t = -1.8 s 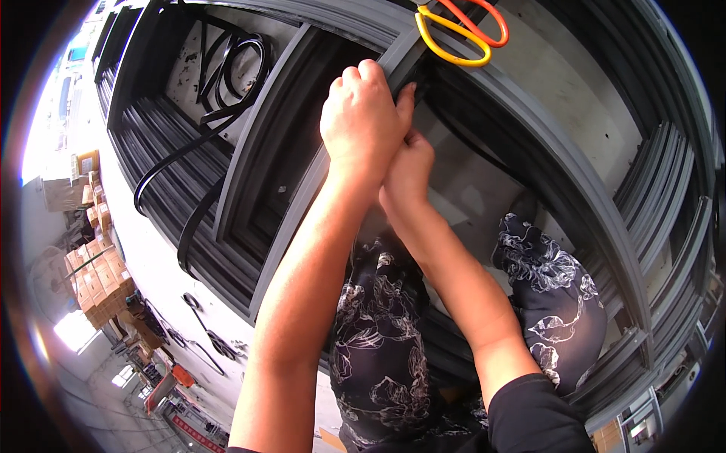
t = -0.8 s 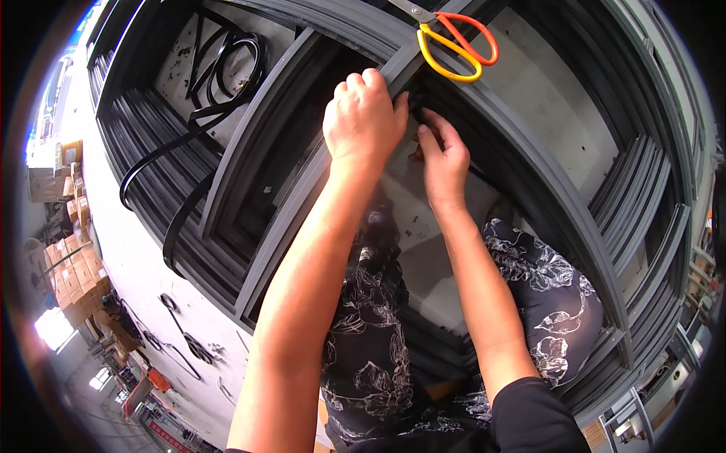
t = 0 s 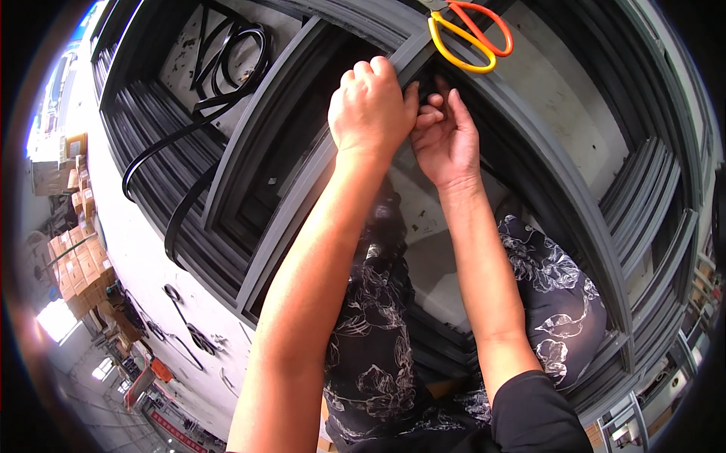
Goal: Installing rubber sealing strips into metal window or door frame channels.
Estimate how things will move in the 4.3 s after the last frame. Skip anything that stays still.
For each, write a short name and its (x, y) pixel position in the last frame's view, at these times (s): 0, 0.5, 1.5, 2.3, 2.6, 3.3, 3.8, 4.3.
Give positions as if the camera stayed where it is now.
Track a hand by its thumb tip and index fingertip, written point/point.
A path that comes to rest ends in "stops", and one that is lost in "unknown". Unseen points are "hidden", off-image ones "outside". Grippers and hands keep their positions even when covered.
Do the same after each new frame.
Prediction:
scissors with yellow and orange handles: (453, 19) (453, 19) (453, 19) (453, 19) (453, 19) (453, 19) (455, 20) (545, 135)
black rubber sealing strip: (429, 91) (424, 92) (438, 97) (434, 93) (430, 92) (423, 91) (456, 140) (456, 140)
left hand: (412, 86)/(381, 81) (412, 86)/(379, 82) (421, 98)/(396, 87) (419, 106)/(394, 88) (417, 103)/(391, 84) (413, 88)/(384, 82) (418, 85)/(389, 82) (422, 83)/(393, 80)
right hand: (458, 90)/(438, 86) (429, 85)/(421, 88) (426, 98)/(421, 103) (434, 87)/(433, 89) (432, 85)/(429, 88) (426, 92)/(421, 93) (465, 35)/(459, 5) (529, 139)/(526, 113)

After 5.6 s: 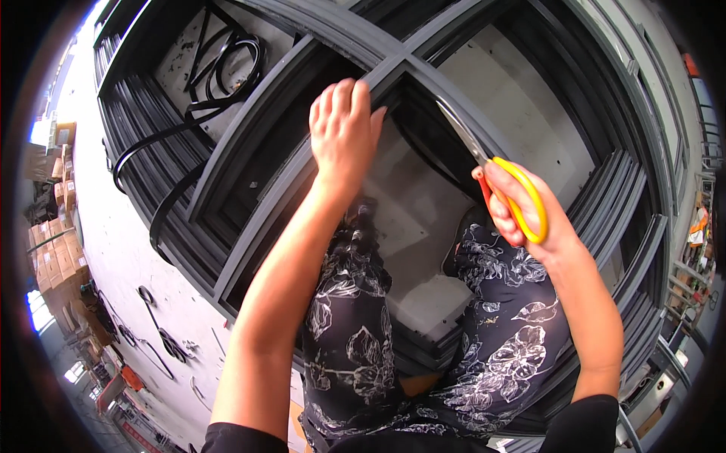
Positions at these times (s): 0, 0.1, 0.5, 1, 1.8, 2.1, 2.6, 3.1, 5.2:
scissors with yellow and orange handles: (490, 172) (494, 187) (448, 143) (457, 134) (458, 133) (458, 133) (456, 135) (456, 134) (452, 155)
black rubber sealing strip: (416, 149) (416, 149) (355, 144) (356, 143) (357, 144) (358, 144) (357, 146) (358, 144) (370, 124)
left hand: (377, 106)/(362, 95) (363, 142)/(353, 129) (357, 164)/(337, 151) (349, 161)/(342, 150) (346, 158)/(344, 151) (347, 159)/(344, 151) (346, 158)/(345, 151) (347, 158)/(344, 150) (367, 142)/(352, 147)
right hand: (481, 166)/(476, 181) (485, 180)/(478, 192) (428, 143)/(441, 144) (439, 129)/(449, 141) (442, 131)/(447, 137) (441, 133)/(446, 136) (441, 134)/(445, 135) (440, 130)/(446, 141) (433, 148)/(443, 161)

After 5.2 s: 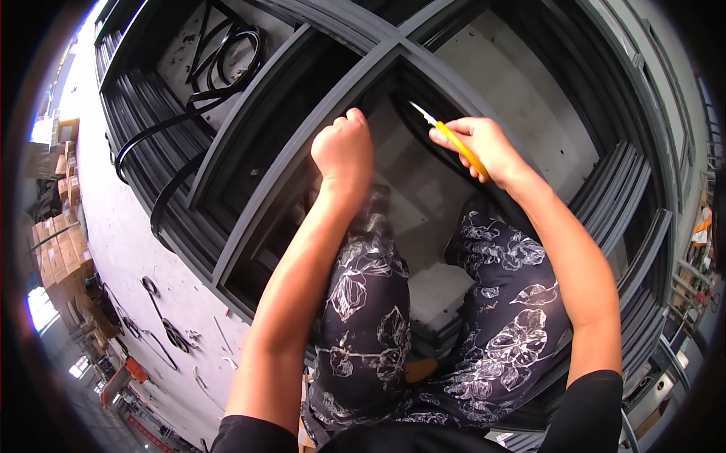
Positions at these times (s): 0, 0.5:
scissors with yellow and orange handles: (447, 135) (537, 211)
black rubber sealing strip: (368, 109) (377, 172)
left hand: (364, 126)/(349, 130) (326, 240)/(324, 217)
right hand: (429, 129)/(440, 143) (545, 206)/(511, 193)

